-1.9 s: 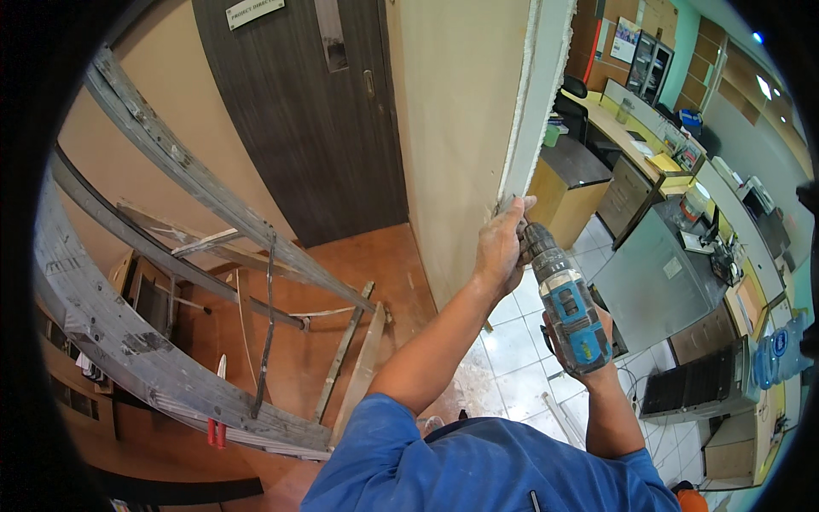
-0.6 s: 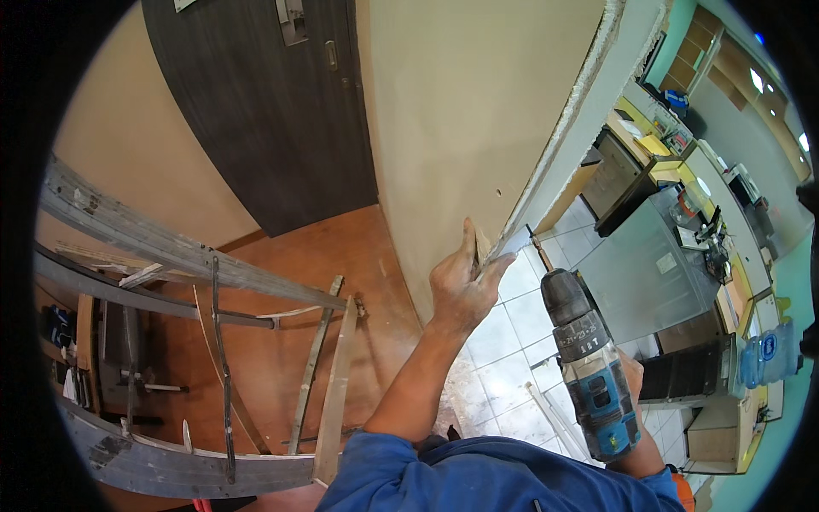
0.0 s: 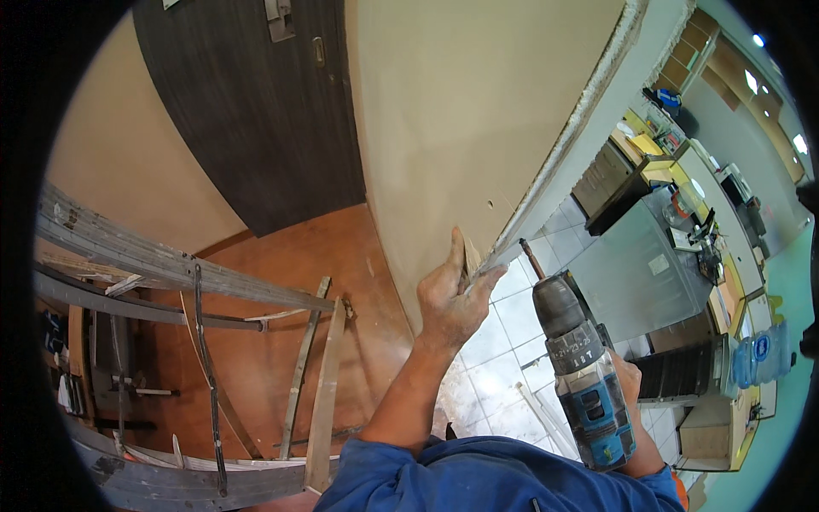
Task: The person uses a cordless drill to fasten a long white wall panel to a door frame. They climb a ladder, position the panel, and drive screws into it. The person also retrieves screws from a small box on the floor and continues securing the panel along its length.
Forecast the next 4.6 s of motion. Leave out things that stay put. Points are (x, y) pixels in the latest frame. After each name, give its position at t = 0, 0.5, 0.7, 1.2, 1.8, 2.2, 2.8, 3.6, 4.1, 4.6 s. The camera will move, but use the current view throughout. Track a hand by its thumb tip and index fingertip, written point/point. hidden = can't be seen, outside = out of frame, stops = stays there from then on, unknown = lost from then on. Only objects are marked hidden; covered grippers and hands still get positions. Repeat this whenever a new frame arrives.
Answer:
blue and black cordless drill: (582, 378) (585, 375) (584, 373) (578, 375) (587, 367) (597, 409) (610, 439) (620, 442) (609, 452) (593, 438)
left hand: (499, 270)/(456, 225) (497, 270)/(455, 228) (497, 271)/(455, 229) (500, 270)/(456, 228) (495, 264)/(451, 225) (474, 266)/(435, 229) (466, 251)/(399, 217) (486, 318)/(481, 325) (565, 413)/(571, 406) (540, 389)/(549, 381)
right hand: (555, 385)/(570, 368) (556, 380)/(571, 362) (557, 384)/(567, 359) (564, 386)/(573, 356) (566, 380)/(582, 362) (578, 419)/(583, 416) (594, 451)/(597, 445) (607, 456)/(604, 456) (592, 470)/(594, 464) (569, 460)/(572, 455)

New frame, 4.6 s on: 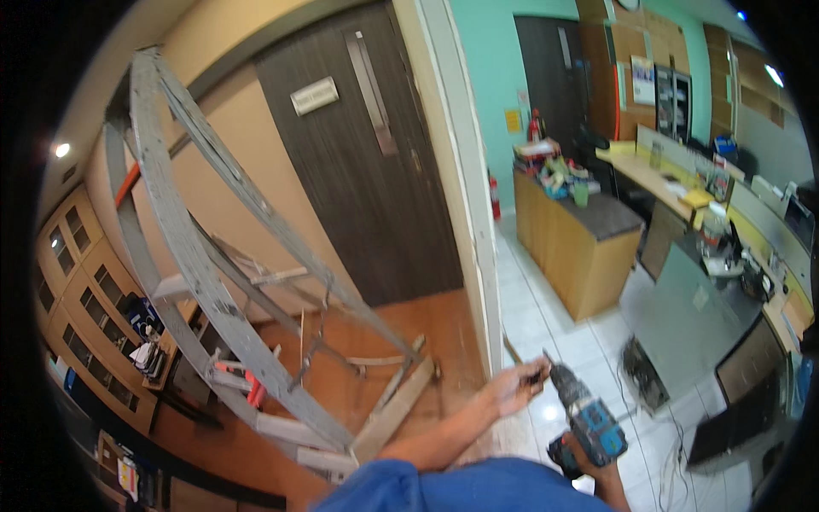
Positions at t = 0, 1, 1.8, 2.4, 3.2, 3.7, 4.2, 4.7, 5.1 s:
blue and black cordless drill: (590, 420) (556, 386) (551, 477) outside outside outside outside (545, 478) (517, 376)
aluminium stepladder: (250, 301) (220, 290) (270, 352) (273, 353) (290, 332) (259, 320) (185, 155) stops
left hand: (536, 364)/(546, 361) (360, 404)/(365, 410) (314, 407)/(321, 407) (298, 364)/(310, 365) (334, 358)/(344, 356) (348, 341)/(354, 339) (414, 469)/(415, 470) (154, 283)/(165, 282) (206, 246)/(208, 252)
right hand: (566, 441)/(570, 437) (552, 434)/(554, 433) (524, 492)/(532, 478) outside outside outside outside (513, 490)/(517, 483) (477, 383)/(496, 364)

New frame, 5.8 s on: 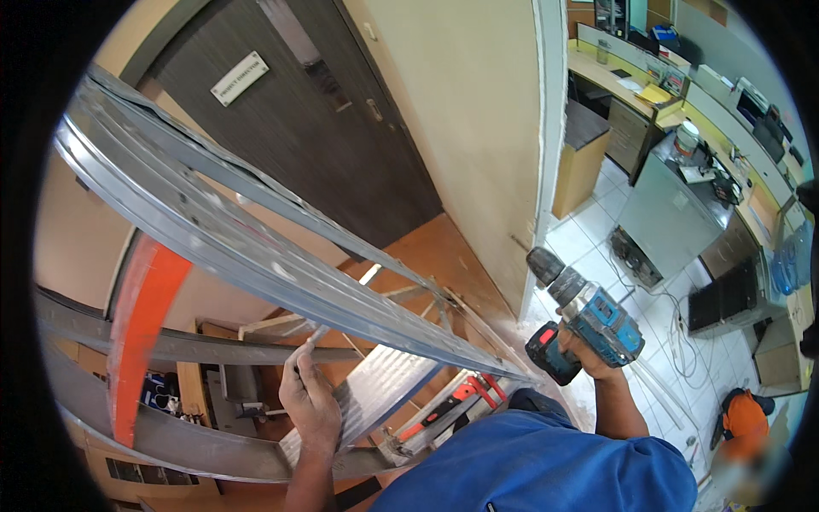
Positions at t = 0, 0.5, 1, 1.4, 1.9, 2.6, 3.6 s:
blue and black cordless drill: (591, 314) (590, 259) (590, 242) (606, 233) (614, 251) (615, 289) (690, 186)
left hand: (305, 355)/(315, 349) (479, 258)/(511, 252) (537, 242)/(525, 223) (529, 250)/(540, 237) (551, 244)/(551, 250) (467, 153)/(497, 156) (608, 19)/(621, 43)
right hand: (561, 337)/(566, 311) (544, 290)/(546, 249) (544, 284)/(545, 243) (558, 264)/(563, 235) (565, 277)/(576, 256) (567, 314)/(571, 279) (648, 199)/(653, 173)

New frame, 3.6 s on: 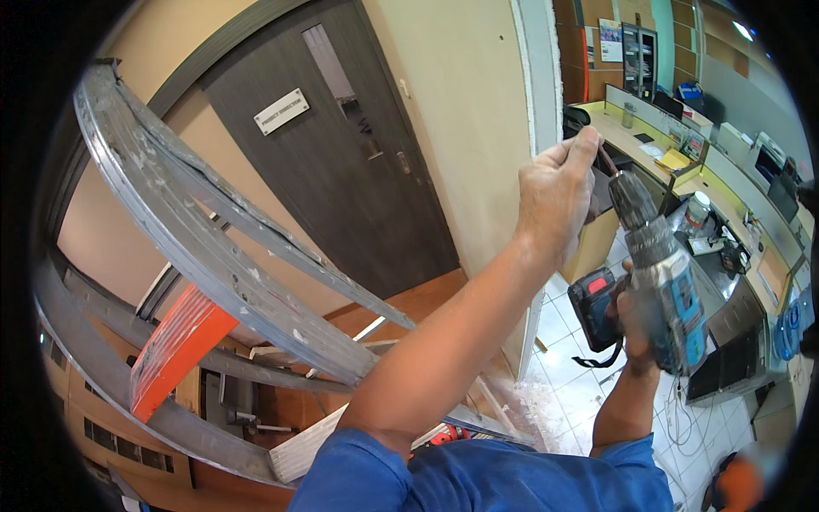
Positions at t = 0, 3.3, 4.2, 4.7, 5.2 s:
blue and black cordless drill: (660, 282) (416, 357) hidden hidden (540, 246)
left hand: (588, 127)/(602, 148) (213, 45)/(203, 32) (207, 128)/(173, 149) (231, 39)/(195, 92) (316, 159)/(332, 152)
right hand: (614, 295)/(627, 267) (410, 407)/(399, 357) (412, 367)/(403, 336) (414, 357)/(409, 326) (485, 281)/(486, 241)

